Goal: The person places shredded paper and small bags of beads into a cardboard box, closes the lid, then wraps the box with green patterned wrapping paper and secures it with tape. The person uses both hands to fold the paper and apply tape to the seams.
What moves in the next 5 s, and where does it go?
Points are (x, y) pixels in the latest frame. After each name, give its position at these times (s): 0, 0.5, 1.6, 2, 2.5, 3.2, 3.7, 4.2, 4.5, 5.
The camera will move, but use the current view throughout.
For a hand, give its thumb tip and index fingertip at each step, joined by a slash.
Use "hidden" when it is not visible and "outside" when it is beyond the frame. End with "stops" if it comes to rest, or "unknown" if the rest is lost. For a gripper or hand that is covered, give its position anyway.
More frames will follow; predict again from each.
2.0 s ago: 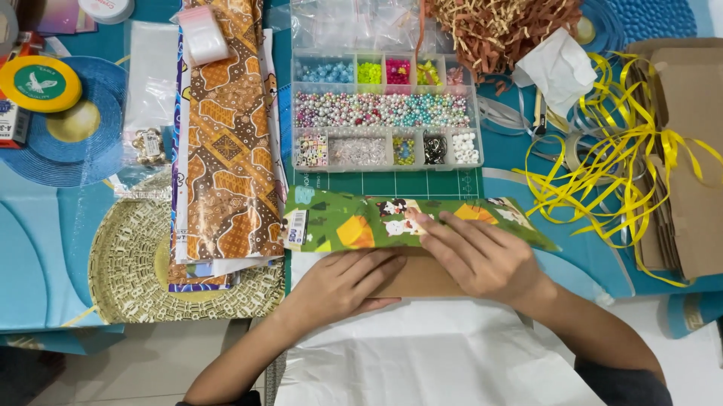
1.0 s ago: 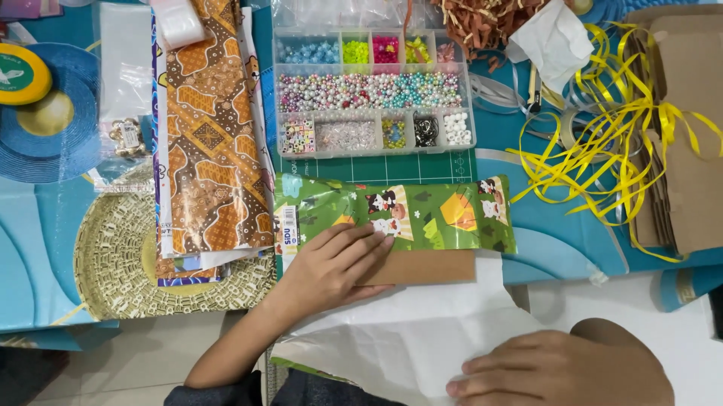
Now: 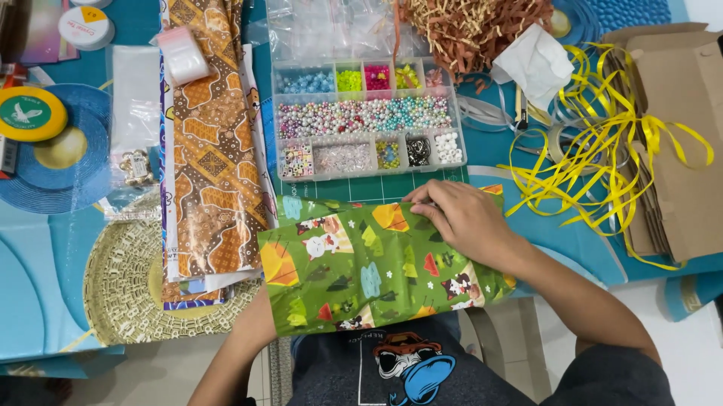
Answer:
green patterned wrapping paper: (382, 265) (385, 250) (393, 250) (397, 249) (400, 257) (395, 257) (399, 254) (399, 258) (405, 315) (412, 313)
left hand: (318, 269)/(325, 234) (283, 235)/(304, 229) (296, 270)/(275, 254) (295, 265)/(259, 255) (444, 317)/(408, 206) (443, 315)/(404, 206) (416, 317)/(384, 202) (247, 265)/(244, 222) (272, 262)/(273, 241) (375, 154)/(389, 146)
right hand: (414, 207)/(418, 205) (422, 195)/(426, 196) (415, 201)/(426, 199) (413, 205)/(422, 204) (425, 199)/(436, 192) (434, 260)/(432, 195) (447, 302)/(439, 208) (476, 255)/(467, 225) outside/(526, 388) (446, 303)/(443, 216)

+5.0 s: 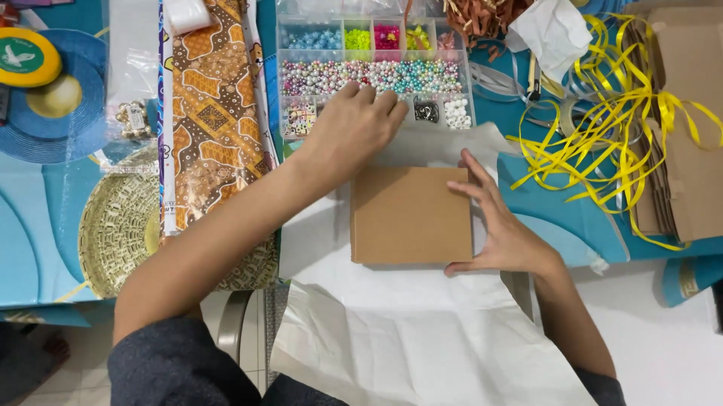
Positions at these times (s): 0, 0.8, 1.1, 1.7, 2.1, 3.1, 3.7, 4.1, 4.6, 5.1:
green patterned wrapping paper: (407, 282) (406, 266) (402, 253) (400, 256) (397, 255) (393, 251) (392, 234) (393, 212) (389, 216) (388, 210)
left hand: (376, 117)/(391, 109) (373, 148)/(384, 166) (386, 229)/(389, 233) (373, 247)/(391, 242) (378, 257)/(387, 259) (370, 248)/(402, 231) (375, 259)/(392, 250) (361, 240)/(370, 229) (360, 260)/(366, 257) (347, 258)/(360, 240)
right hand: (442, 274)/(444, 183) (441, 259)/(451, 182) (446, 259)/(454, 191) (457, 256)/(450, 212) (476, 266)/(468, 256) (441, 382)/(423, 331) (432, 291)/(436, 274) (416, 204)/(430, 196) (443, 233)/(432, 206) (418, 205)/(434, 200)

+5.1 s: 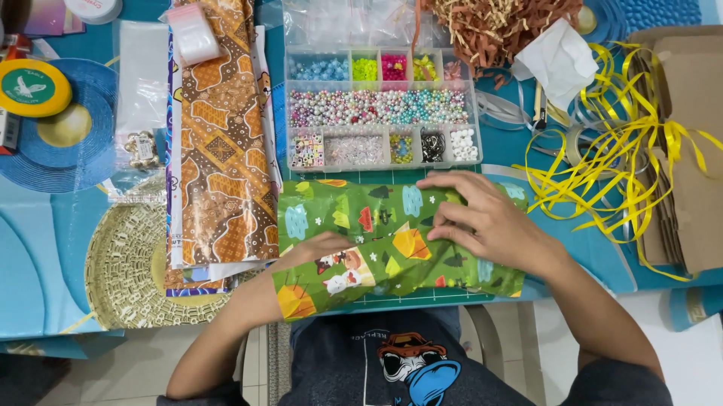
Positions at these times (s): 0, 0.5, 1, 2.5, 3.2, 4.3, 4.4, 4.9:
left hand: (356, 292)/(369, 273) (303, 288)/(306, 290) (305, 250)/(283, 243) (442, 295)/(411, 187) (417, 231)/(400, 199) (438, 255)/(425, 198) (433, 249)/(424, 198) (433, 250)/(427, 219)
right hand: (428, 237)/(443, 231) (432, 220)/(439, 218) (434, 218)/(440, 214) (428, 212)/(427, 186) (428, 228)/(439, 213) (432, 212)/(441, 206) (432, 213)/(442, 203) (566, 156)/(584, 144)

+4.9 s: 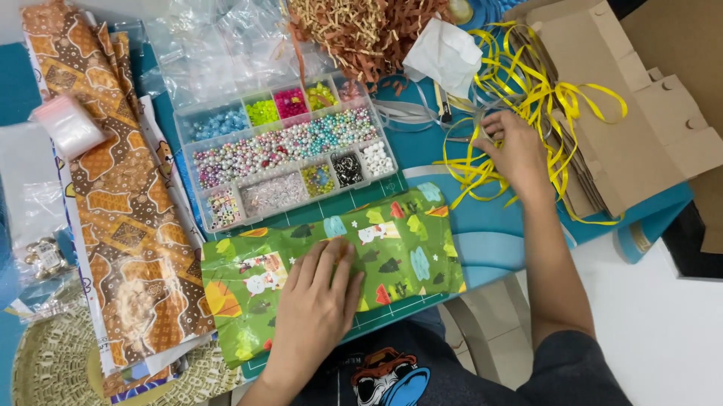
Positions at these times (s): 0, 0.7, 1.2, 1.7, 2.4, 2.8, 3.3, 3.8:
roll of clear tape: (495, 124) (442, 210) (355, 260) (359, 267) (327, 253) (346, 258) (348, 276) (346, 274)
left hand: (363, 276)/(350, 247) (360, 269)/(294, 224) (378, 304)/(315, 220) (383, 304)/(349, 234) (358, 298)/(287, 214) (359, 297)/(325, 229) (370, 325)/(318, 231) (370, 330)/(315, 235)
right hand: (474, 143)/(486, 128) (441, 263)/(474, 218) (372, 315)/(386, 262) (375, 325)/(384, 267) (364, 315)/(361, 268) (365, 306)/(367, 266) (384, 317)/(384, 286) (385, 311)/(387, 289)

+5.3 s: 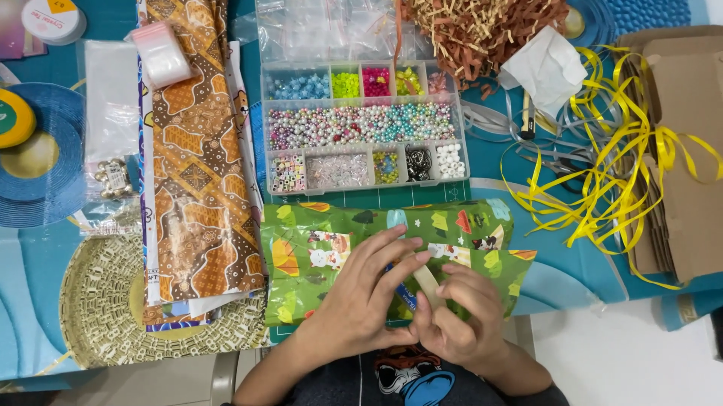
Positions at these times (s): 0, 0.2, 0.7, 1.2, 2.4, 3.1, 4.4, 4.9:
left hand: (433, 319)/(425, 256) (433, 315)/(425, 257) (434, 314)/(428, 259) (434, 315)/(430, 255) (437, 317)/(430, 254) (436, 307)/(432, 255) (435, 303)/(431, 252) (439, 312)/(429, 251)
right hand: (422, 297)/(439, 308) (424, 295)/(436, 305) (425, 294)/(443, 311) (427, 290)/(434, 308) (429, 289)/(434, 302) (430, 285)/(435, 304) stops

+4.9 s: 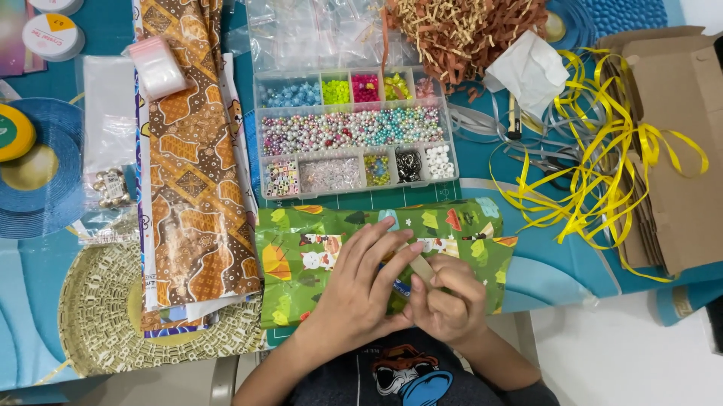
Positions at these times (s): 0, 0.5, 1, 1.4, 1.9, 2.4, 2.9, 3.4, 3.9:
green patterned wrapping paper: (382, 262) (383, 263) (385, 265) (386, 264) (387, 264) (387, 270) (387, 268) (395, 274) (394, 270)
roll of clear tape: (409, 275) (409, 276) (409, 272) (414, 291) (415, 305) (401, 347) (393, 355) (393, 362) (391, 354)
left hand: (431, 304)/(418, 245) (421, 298)/(412, 245) (423, 296)/(416, 241) (442, 327)/(424, 247) (447, 336)/(416, 268) (428, 349)/(440, 271) (427, 347)/(436, 267) (424, 347)/(440, 269) (422, 342)/(438, 264)
right hand: (419, 277)/(430, 294) (434, 283)/(460, 278) (441, 261)/(449, 284) (458, 273)/(461, 299) (502, 295)/(527, 327) (452, 264)/(467, 273) (431, 264)/(443, 254) (535, 168)/(524, 164) (562, 201)/(555, 166)

